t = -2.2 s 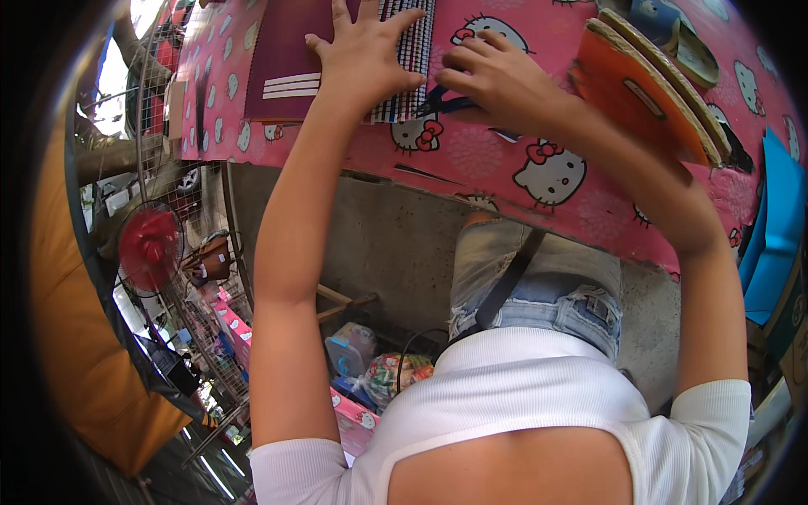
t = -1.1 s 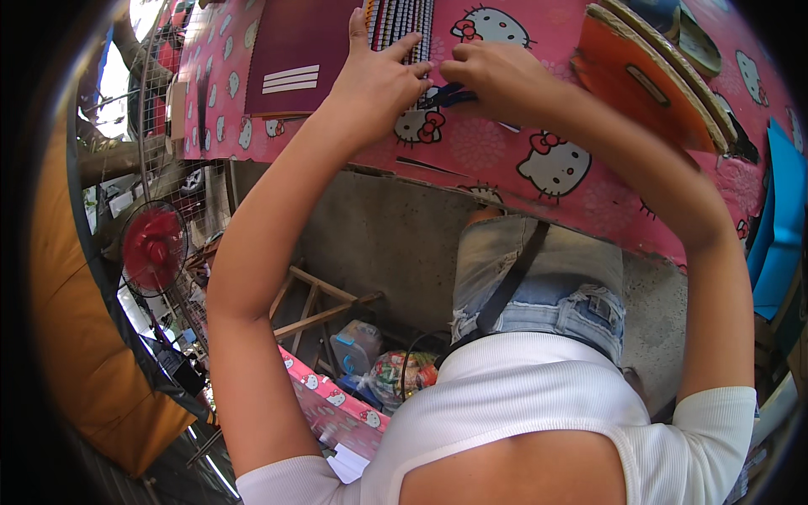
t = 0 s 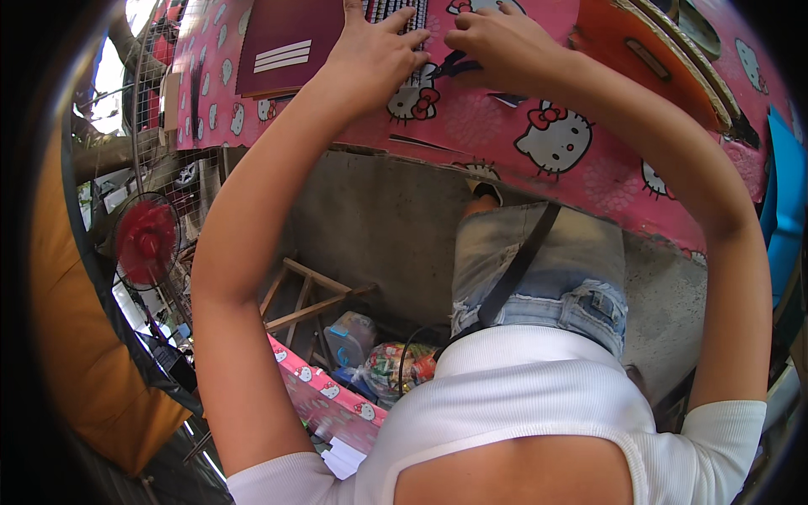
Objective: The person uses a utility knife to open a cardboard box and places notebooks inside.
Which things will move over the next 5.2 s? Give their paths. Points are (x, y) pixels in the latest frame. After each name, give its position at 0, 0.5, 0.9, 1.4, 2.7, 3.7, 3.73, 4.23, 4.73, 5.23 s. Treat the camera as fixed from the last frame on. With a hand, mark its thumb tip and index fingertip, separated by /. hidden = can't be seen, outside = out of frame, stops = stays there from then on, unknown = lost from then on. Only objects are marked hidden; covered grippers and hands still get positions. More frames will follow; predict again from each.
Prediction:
stack of purple and blue spiral notebooks: (316, 28) (316, 28) (316, 28) (315, 5) (207, 131) (211, 65) (215, 64) (191, 11) hidden outside
blue-handled cutting pliers: (454, 63) (466, 67) (469, 60) (471, 53) (504, 23) stops
left hand: (406, 69)/(423, 53) (393, 65)/(414, 14) (246, 63)/(268, 67) (259, 57)/(287, 55) (201, 150)/(219, 121) (225, 95)/(214, 73) (229, 99)/(218, 74) (203, 31)/(210, 17) outside outside
right hand: (453, 87)/(460, 56) (444, 74)/(467, 61) (424, 65)/(354, 27) (498, 66)/(486, 12) (270, 155)/(230, 138) (253, 62)/(249, 12) (257, 63)/(255, 20) (211, 2)/outside unknown

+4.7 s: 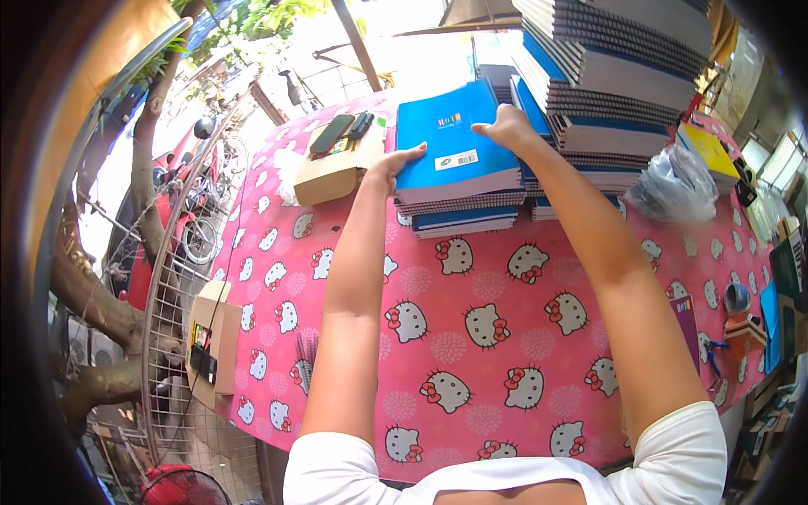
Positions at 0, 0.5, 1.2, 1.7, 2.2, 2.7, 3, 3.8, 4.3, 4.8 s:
stack of purple and blue spiral notebooks: (452, 141) (467, 175) (467, 175) (467, 175) (467, 175) (467, 175) (467, 175) (467, 175) hidden hidden
stack of purple and blue spiral notebooks: (683, 331) (683, 331) (623, 415) (632, 433) (686, 388) (674, 395) (668, 175) (449, 136) (455, 145) (455, 145)
blue-handled cutting pliers: (712, 353) (712, 353) (712, 353) (712, 353) (712, 353) (712, 353) (712, 353) (712, 353) (706, 340) (722, 380)
left hand: (426, 145)/(422, 153) (553, 298)/(497, 248) (587, 419)/(573, 394) (606, 432)/(591, 405) (656, 393)/(662, 353) (632, 420)/(636, 381) (574, 386)/(504, 259) (388, 133)/(388, 135) (602, 165)/(553, 148) (737, 328)/(746, 303)
right hand: (465, 130)/(493, 126) (700, 343)/(696, 351) (636, 452)/(635, 434) (636, 454)/(658, 438) (708, 394)/(717, 352) (677, 425)/(712, 372) (735, 274)/(731, 212) (444, 103)/(480, 66) (714, 344)/(719, 324) (726, 379)/(731, 374)

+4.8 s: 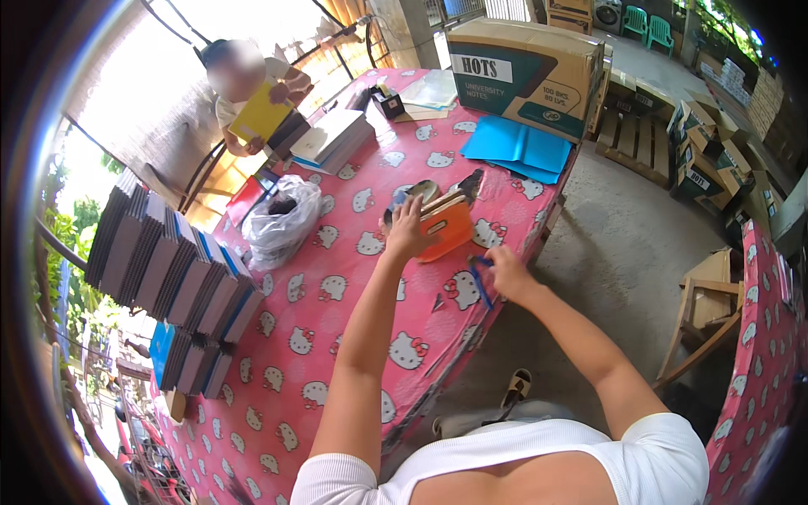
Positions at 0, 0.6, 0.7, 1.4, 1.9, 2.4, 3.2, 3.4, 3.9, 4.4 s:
blue-handled cutting pliers: (480, 274) (560, 168) (581, 159) (622, 72) (618, 68) (628, 62) (615, 46) (631, 49) (584, 29) (585, 26)
orange wooden notebook holder: (439, 227) (431, 249) stops
blue slide sandal: (414, 194) (416, 207) (416, 206) (499, 141) stops
HOTS cardboard box: (524, 76) (524, 76) (524, 76) (524, 76) (537, 71) (538, 70) (537, 67) (538, 67) (531, 80) (529, 82)
left hand: (433, 228)/(417, 202) (409, 204)/(378, 209) (418, 206)/(390, 207) (596, 72)/(582, 39) (593, 54)/(588, 38) (593, 52)/(591, 39) (596, 49)/(593, 34) (595, 48)/(592, 33) (584, 35)/(587, 36) (550, 10)/(540, 26)
right hand: (490, 265)/(490, 255) (560, 170)/(562, 161) (586, 158)/(587, 150) (614, 73)/(612, 68) (610, 70)/(606, 65) (622, 62)/(619, 57) (602, 45)/(602, 44) (614, 46)/(613, 46) (573, 29)/(569, 27) (576, 27)/(572, 28)

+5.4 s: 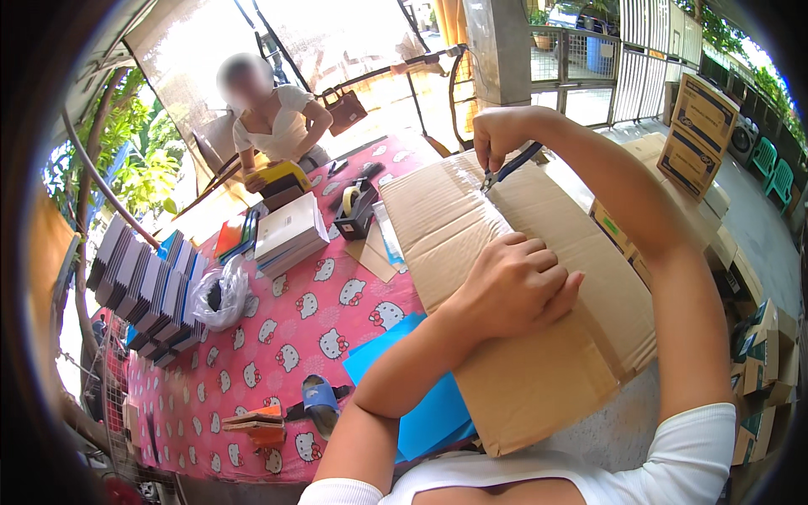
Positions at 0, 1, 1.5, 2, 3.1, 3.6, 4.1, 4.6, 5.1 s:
blue-handled cutting pliers: (509, 167) (549, 150) (539, 147) (470, 128) (429, 119) (543, 117) (456, 178) (448, 160) (466, 164)
HOTS cardboard box: (518, 284) (511, 278) (499, 284) (494, 299) (491, 299) (509, 299) (496, 302) (494, 304) (504, 298)
left hand: (574, 272)/(543, 290) (514, 177)/(478, 202) (391, 254)/(382, 284) (532, 233)/(531, 213) (572, 193)/(573, 180) (585, 170)/(578, 171) (608, 213)/(616, 190) (597, 216)/(606, 191) (605, 217)/(614, 192)
right hand: (499, 171)/(486, 166) (526, 154)/(525, 172) (519, 153)/(521, 169) (472, 118)/(478, 111) (446, 110)/(448, 97) (555, 120)/(553, 108) (477, 171)/(475, 165) (467, 159)/(465, 155) (481, 164)/(485, 156)

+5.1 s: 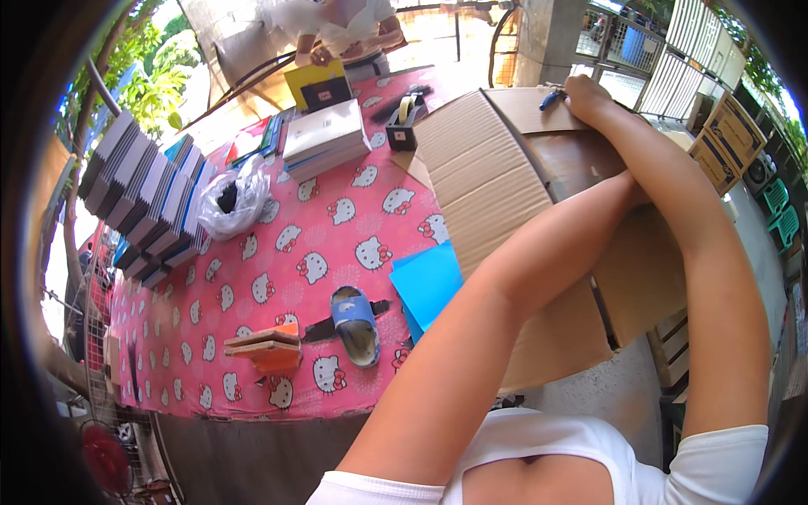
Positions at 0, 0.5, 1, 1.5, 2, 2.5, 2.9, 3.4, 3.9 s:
blue-handled cutting pliers: (552, 96) (557, 89) (655, 103) (701, 122) (699, 119) (658, 182) (700, 205) (684, 345) hidden
HOTS cardboard box: (562, 227) (573, 219) (596, 229) (572, 217) (569, 223) (553, 221) (587, 236) (591, 244) (582, 227)
clear plastic sheet: (574, 162) (574, 162) (574, 162) (574, 162) (574, 162) (574, 162) (606, 158) (450, 133) (285, 142)
left hand: (680, 168)/(685, 153) (679, 173)/(687, 157) (598, 148)/(585, 107) (521, 36)/(536, 17) (511, 82)/(501, 78) (544, 65)/(523, 69) (574, 132)/(546, 103) unknown
right hand: (567, 99)/(570, 94) (574, 84)/(578, 81) (670, 101)/(673, 81) (705, 120)/(707, 121) (685, 115)/(691, 127) (667, 166)/(664, 166) (695, 187)/(687, 181) (681, 315)/(677, 310) (645, 375)/(644, 367)

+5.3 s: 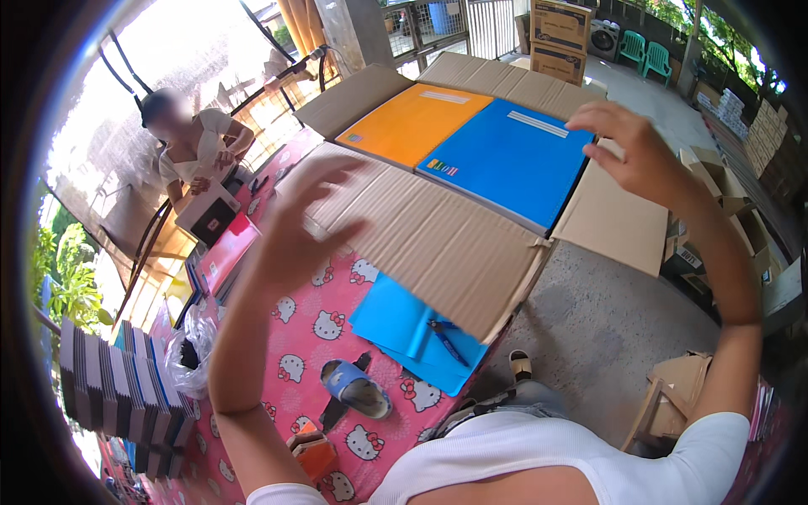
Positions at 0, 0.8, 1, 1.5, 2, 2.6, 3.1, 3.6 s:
HOTS cardboard box: (467, 189) (501, 189) (493, 185) stops
stack of unbound blue notebooks: (508, 160) (508, 160) (505, 170) (505, 157) (499, 154) (504, 163) (505, 123) (307, 197)
left hand: (360, 226)/(356, 167) (496, 281)/(491, 255) (496, 277)/(490, 258) (483, 198)/(464, 194) (423, 136)/(437, 179) (459, 132)/(471, 164) (516, 87)/(487, 98) (217, 321)/(230, 274)
right hand: (588, 160)/(579, 135) (550, 202)/(528, 192) (518, 238)/(506, 220) (530, 180)/(522, 166) (527, 177)/(511, 183) (586, 122)/(540, 126) (635, 156)/(581, 182) (466, 36)/(371, 141)

